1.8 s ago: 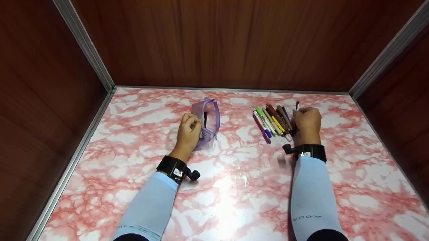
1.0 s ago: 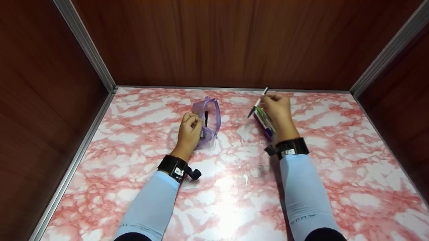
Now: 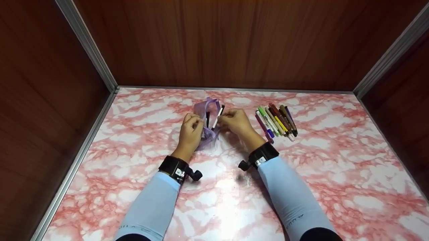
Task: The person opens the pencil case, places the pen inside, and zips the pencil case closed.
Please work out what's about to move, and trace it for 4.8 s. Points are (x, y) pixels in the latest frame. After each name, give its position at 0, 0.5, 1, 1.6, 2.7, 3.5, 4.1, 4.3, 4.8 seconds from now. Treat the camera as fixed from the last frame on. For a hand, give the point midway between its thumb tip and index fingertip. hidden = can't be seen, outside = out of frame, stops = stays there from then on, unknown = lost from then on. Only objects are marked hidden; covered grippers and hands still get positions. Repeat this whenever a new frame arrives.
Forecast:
gold pen: (288, 118) (288, 118) (288, 118) (288, 118) (288, 118) (286, 112) (284, 107) (279, 101) (255, 104)
right hand: (223, 116) (220, 117) (245, 104) (276, 100) (290, 110) (290, 114) (287, 100) (285, 94) (263, 95)

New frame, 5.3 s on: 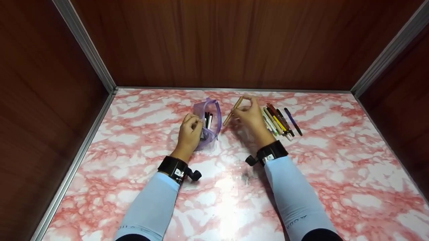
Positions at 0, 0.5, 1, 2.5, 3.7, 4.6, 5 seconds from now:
gold pen: (233, 111) (218, 118) (210, 121) stops
purple pen with dark tip: (293, 122) (293, 122) (293, 122) (293, 122) hidden (293, 108) (285, 102)
right hand: (241, 102) (224, 110) (217, 120) (292, 108) (287, 115) (298, 98) (293, 93)

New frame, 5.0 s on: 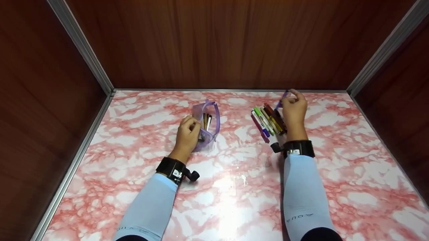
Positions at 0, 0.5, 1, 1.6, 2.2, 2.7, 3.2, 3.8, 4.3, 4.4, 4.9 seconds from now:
purple pen with dark tip: (281, 102) (243, 106) (216, 121) (208, 124) stops
right hand: (289, 93) (256, 96) (223, 112) (215, 122) (242, 109) (267, 106) (278, 109) (278, 113) stops

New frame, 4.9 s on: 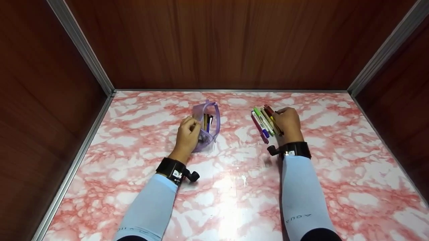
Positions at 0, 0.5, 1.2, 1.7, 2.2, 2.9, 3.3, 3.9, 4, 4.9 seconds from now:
black and gray pen: (278, 114) (279, 113) (278, 113) (254, 107) (220, 117) (207, 123) stops
brown marker pen: (271, 111) (271, 111) (271, 111) (271, 111) (271, 111) (271, 111) (271, 111) (271, 111) (271, 111) (284, 115)
right hand: (278, 113) (280, 111) (289, 95) (266, 93) (234, 106) (215, 117) (236, 107) (281, 109) (281, 110) (279, 117)

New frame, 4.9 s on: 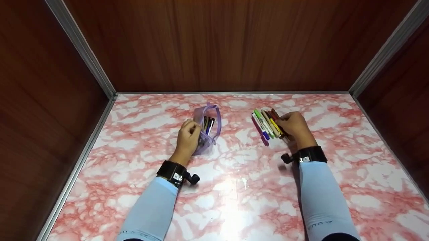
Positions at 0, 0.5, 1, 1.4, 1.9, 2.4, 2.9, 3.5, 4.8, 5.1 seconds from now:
brown marker pen: (280, 121) (281, 120) (286, 119) (288, 118) (288, 117) (282, 109) (260, 104) (218, 117) (202, 126) (202, 126)
right hand: (280, 119) (282, 118) (284, 115) (286, 115) (287, 113) (290, 98) (268, 94) (226, 108) (262, 109) (277, 111)

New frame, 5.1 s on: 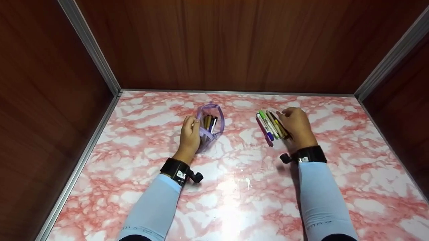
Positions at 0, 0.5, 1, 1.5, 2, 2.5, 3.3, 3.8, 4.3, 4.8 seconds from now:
red and clear pen: (280, 116) (280, 116) (280, 116) (283, 120) (287, 124) (291, 119) (276, 111) (252, 111) (233, 118) (220, 125)
right hand: (282, 112) (286, 117) (284, 119) (284, 121) (285, 117) (297, 105) (286, 99) (264, 100) (243, 106) (227, 117)

